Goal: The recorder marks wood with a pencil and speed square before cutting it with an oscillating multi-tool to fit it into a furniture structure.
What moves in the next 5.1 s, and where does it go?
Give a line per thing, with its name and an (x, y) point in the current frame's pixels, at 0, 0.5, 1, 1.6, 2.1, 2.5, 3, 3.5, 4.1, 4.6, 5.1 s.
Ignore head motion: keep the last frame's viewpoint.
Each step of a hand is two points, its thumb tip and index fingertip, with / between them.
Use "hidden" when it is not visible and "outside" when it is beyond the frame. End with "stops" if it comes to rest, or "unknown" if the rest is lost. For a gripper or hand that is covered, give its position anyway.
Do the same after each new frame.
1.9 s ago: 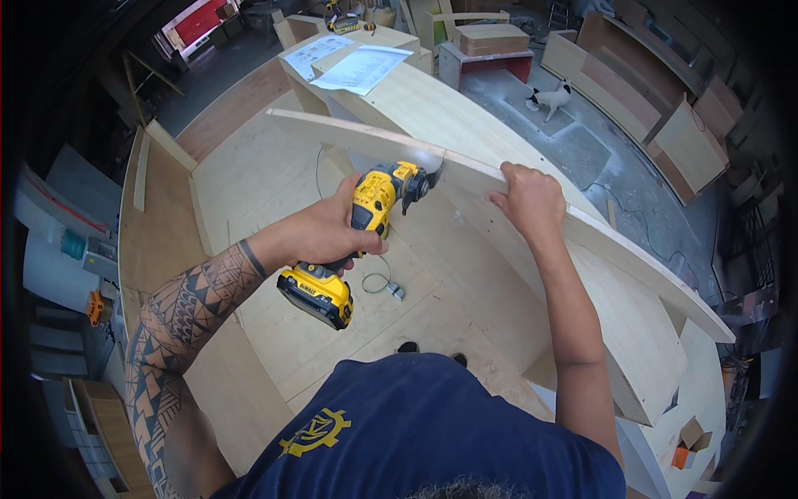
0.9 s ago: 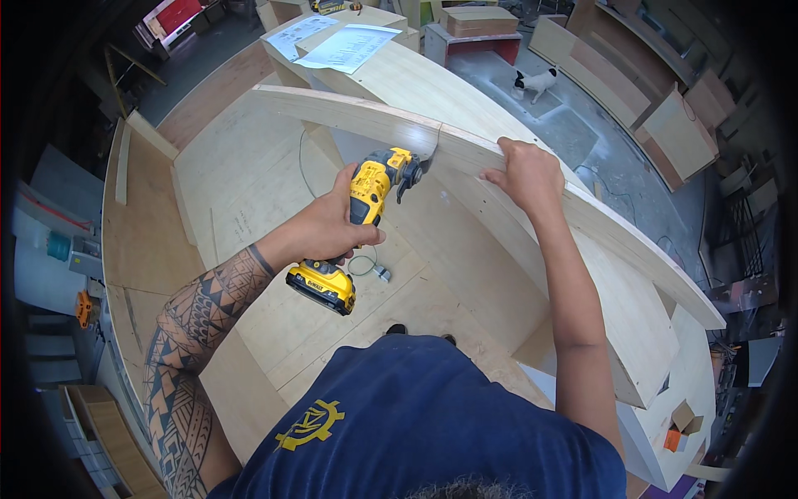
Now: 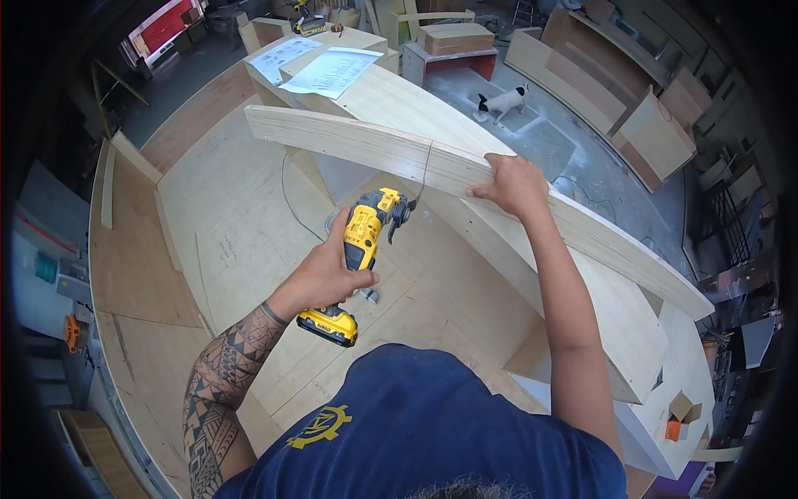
yellow and black oscillating multi-tool: (358, 249) (358, 247) (358, 243) (359, 241) (355, 243) (351, 235) (352, 237) (353, 242) (357, 240) (352, 239) (346, 234)
long plywood plank: (557, 215) (559, 216) (556, 222) (555, 225) (550, 224) (545, 227) (543, 226) (549, 220) (556, 226) (549, 223) (538, 224)
left hand: (373, 276)/(344, 209) (374, 273)/(345, 208) (374, 269)/(344, 203) (373, 267)/(344, 200) (371, 271)/(350, 203) (372, 262)/(343, 192) (372, 264)/(347, 196) (371, 265)/(344, 198) (371, 265)/(346, 197) (374, 264)/(346, 192) (370, 260)/(345, 189)
right hand: (472, 192)/(489, 164) (472, 193)/(488, 164) (472, 200)/(487, 166) (472, 200)/(487, 171) (472, 200)/(489, 178) (467, 204)/(483, 183) (468, 205)/(484, 184) (470, 199)/(484, 171) (475, 198)/(489, 170) (472, 198)/(486, 175) (466, 203)/(479, 185)

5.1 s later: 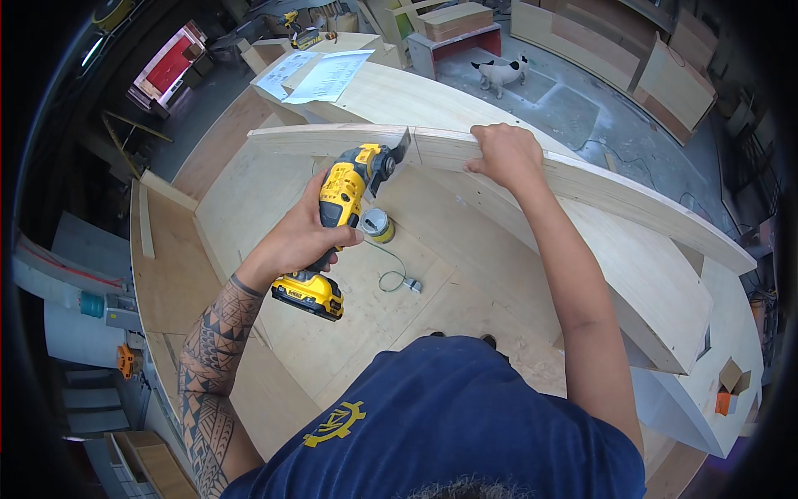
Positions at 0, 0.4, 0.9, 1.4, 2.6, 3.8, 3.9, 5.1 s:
yellow and black oscillating multi-tool: (335, 212) (333, 212) (336, 212) (336, 216) (336, 218) (341, 215) (341, 215) (326, 248)
long plywood plank: (556, 176) (553, 178) (555, 180) (555, 195) (550, 206) (555, 189) (556, 189) (558, 172)
left hand: (360, 235)/(332, 169) (358, 234)/(335, 171) (358, 236)/(337, 173) (359, 238)/(343, 177) (354, 238)/(342, 189) (362, 240)/(343, 186) (363, 239)/(343, 186) (354, 277)/(318, 204)
right hand: (471, 166)/(482, 144) (470, 169)/(480, 147) (470, 173)/(481, 148) (473, 187)/(484, 163) (467, 197)/(482, 176) (470, 182)/(479, 151) stops

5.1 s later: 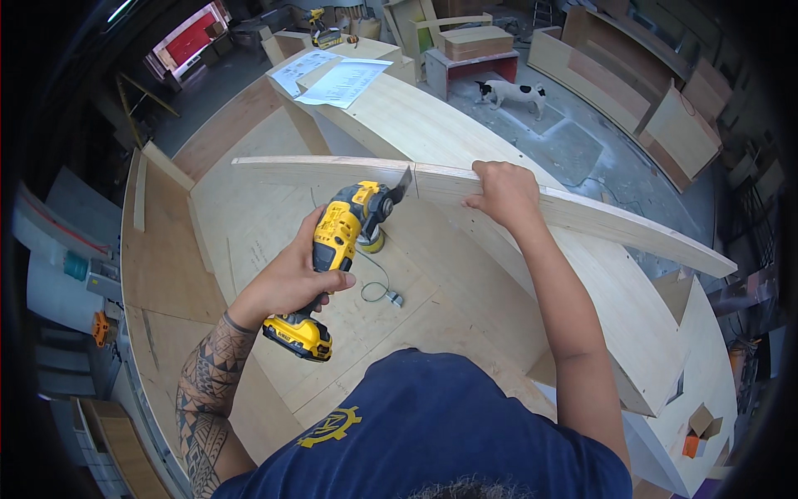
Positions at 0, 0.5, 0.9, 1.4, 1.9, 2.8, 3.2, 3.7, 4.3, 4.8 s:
yellow and black oscillating multi-tool: (332, 249) (348, 248) (357, 247) (358, 244) (353, 238) (347, 238) (351, 235) (348, 235) (339, 231) (346, 237)
left hand: (354, 279)/(329, 208) (359, 267)/(334, 201) (368, 257)/(343, 199) (372, 251)/(345, 198) (372, 248)/(344, 199) (371, 249)/(345, 202) (372, 250)/(345, 202) (373, 251)/(348, 207) (369, 249)/(348, 196) (371, 240)/(351, 191)

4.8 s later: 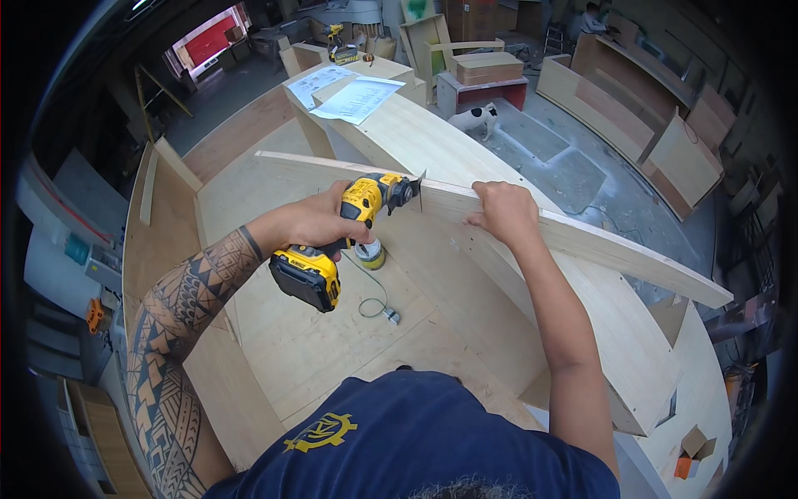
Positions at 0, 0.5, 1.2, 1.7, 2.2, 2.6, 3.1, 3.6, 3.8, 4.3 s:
yellow and black oscillating multi-tool: (352, 213) (366, 212) (297, 231) (302, 228) (313, 215) (310, 171) (409, 103) (395, 116) (387, 129) (387, 129)
long plywood plank: (550, 231) (555, 225) (567, 222) (577, 222) (568, 222) (564, 224) (568, 225) (569, 224) (581, 225) (307, 118)
left hand: (374, 236)/(358, 192) (377, 251)/(363, 212) (367, 271)/(349, 219) (375, 268)/(362, 206) (375, 264)/(365, 204) (369, 216)/(347, 171) (408, 99)/(379, 96) (400, 123)/(383, 123) (377, 190)/(368, 186) (345, 227)/(358, 200)
right hand: (469, 220)/(485, 199) (472, 211)/(488, 191) (484, 209)/(505, 187) (493, 212)/(515, 184) (481, 208)/(501, 186) (478, 210)/(496, 191) (473, 208)/(491, 189) (474, 209)/(493, 191) (482, 194)/(496, 167) (222, 120)/(224, 83)

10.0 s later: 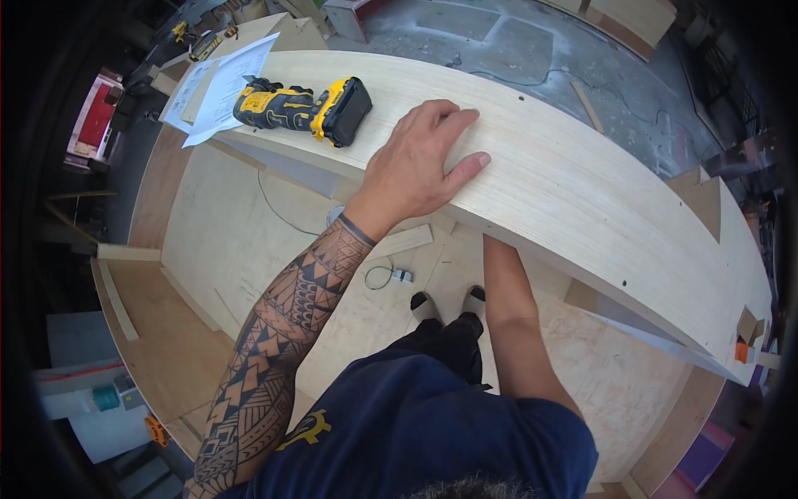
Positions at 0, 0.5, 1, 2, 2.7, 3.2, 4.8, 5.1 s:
long plywood plank: hidden hidden (452, 217) (473, 228) (464, 220) (462, 216) (492, 248) (487, 245)
left hand: (474, 153)/(463, 112) (475, 157)/(463, 116) (479, 151)/(466, 114) (391, 408)/(398, 405) (375, 389)/(370, 387) (364, 376)/(360, 372) (355, 397)/(359, 396) (348, 393)/(351, 392)

